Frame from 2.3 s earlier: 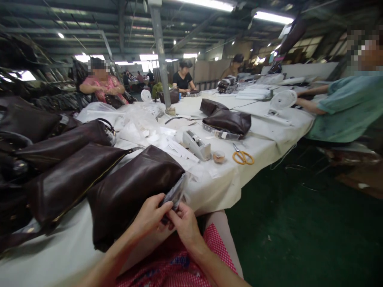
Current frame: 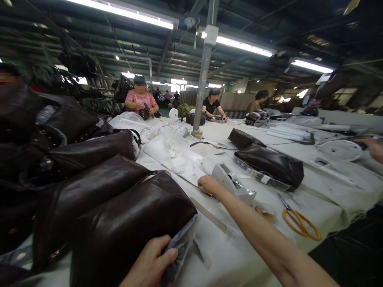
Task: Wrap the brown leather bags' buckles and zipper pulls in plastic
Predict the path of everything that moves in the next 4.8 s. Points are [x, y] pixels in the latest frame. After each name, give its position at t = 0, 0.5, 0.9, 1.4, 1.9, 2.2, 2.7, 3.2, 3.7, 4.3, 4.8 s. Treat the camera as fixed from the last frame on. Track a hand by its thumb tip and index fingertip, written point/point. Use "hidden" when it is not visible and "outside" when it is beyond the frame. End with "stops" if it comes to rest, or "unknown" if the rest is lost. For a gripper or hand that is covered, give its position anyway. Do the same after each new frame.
brown leather bag with plastic-wrapped strap: [132, 230] [134, 223] [137, 221] [134, 230] [141, 216] [140, 223] [144, 236] [141, 236] [142, 230] [140, 231] [142, 229]
brown and white paper strip: hidden hidden [188, 187] [201, 174] [222, 280] [204, 281] [188, 271] [187, 276] [189, 286] outside [182, 256]
left hand: [180, 250]/[174, 261] [180, 248]/[176, 257] [182, 248]/[177, 258] [183, 249]/[176, 257] [178, 236]/[172, 238] [181, 246]/[176, 244] [189, 267]/[182, 267] [184, 269]/[181, 274] [183, 262]/[179, 271] [184, 261]/[183, 266] [184, 258]/[182, 264]
right hand: [197, 188]/[199, 186] [195, 191]/[194, 187] [196, 189]/[195, 189] [205, 177]/[202, 181] outside outside [198, 285]/outside [184, 266]/[181, 269] [197, 251]/[194, 258] [181, 231]/[179, 233] outside

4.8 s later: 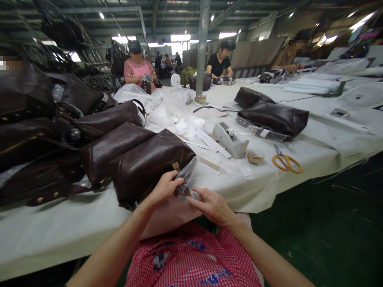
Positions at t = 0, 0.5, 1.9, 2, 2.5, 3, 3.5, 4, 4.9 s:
left hand: [183, 180]/[182, 184] [183, 181]/[180, 185] [180, 180]/[166, 157] [179, 180]/[166, 156] [174, 188]/[178, 179] [177, 183]/[179, 183] [178, 185]/[181, 186] [176, 183]/[179, 186] [180, 184]/[181, 188]
right hand: [199, 203]/[188, 199] [194, 188]/[189, 189] [180, 182]/[182, 183] [180, 182]/[182, 183] [182, 178]/[181, 183] [184, 178]/[181, 183] [184, 181]/[180, 181] [182, 182]/[176, 182] [186, 186]/[184, 190]

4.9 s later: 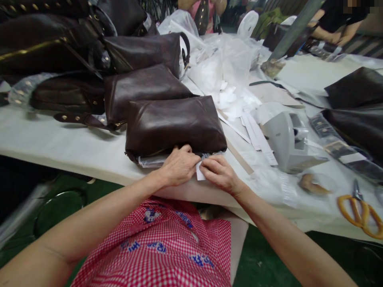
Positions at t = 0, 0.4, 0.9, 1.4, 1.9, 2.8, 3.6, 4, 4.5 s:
brown leather bag with plastic-wrapped strap: [174, 129] [174, 127] [170, 129] [170, 128] [174, 121] [173, 120] [174, 121] [174, 123] [171, 122]
brown and white paper strip: [200, 170] [199, 165] [205, 159] [209, 156] [218, 142] [217, 146] [215, 147] stops
piece of clear tape: hidden hidden hidden [308, 147] [310, 168] [222, 151] [217, 154] stops
left hand: [197, 165]/[195, 169] [198, 167]/[195, 168] [202, 159]/[202, 161] [207, 158]/[205, 161] [220, 147]/[220, 148] [217, 149]/[217, 151] [219, 149]/[215, 153] stops
right hand: [204, 171]/[199, 173] [207, 174]/[199, 172] [303, 143]/[295, 136] [310, 141]/[313, 145] [315, 171]/[311, 175] [223, 154]/[221, 162] [220, 161]/[216, 166] [213, 156]/[209, 161] [214, 154]/[214, 159]

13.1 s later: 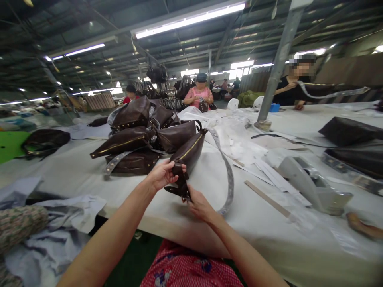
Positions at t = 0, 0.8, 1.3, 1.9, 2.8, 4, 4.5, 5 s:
brown leather bag with studded strap: [189, 154] [200, 165] [200, 167] [200, 167] [190, 176] [188, 175] [182, 151] [189, 175]
left hand: [177, 162]/[175, 159] [218, 224]/[237, 226] [239, 243]/[231, 230] [236, 225]/[234, 228] [171, 198]/[178, 200] [185, 159]/[175, 155] [188, 170]/[186, 163] [180, 214]/[186, 213]

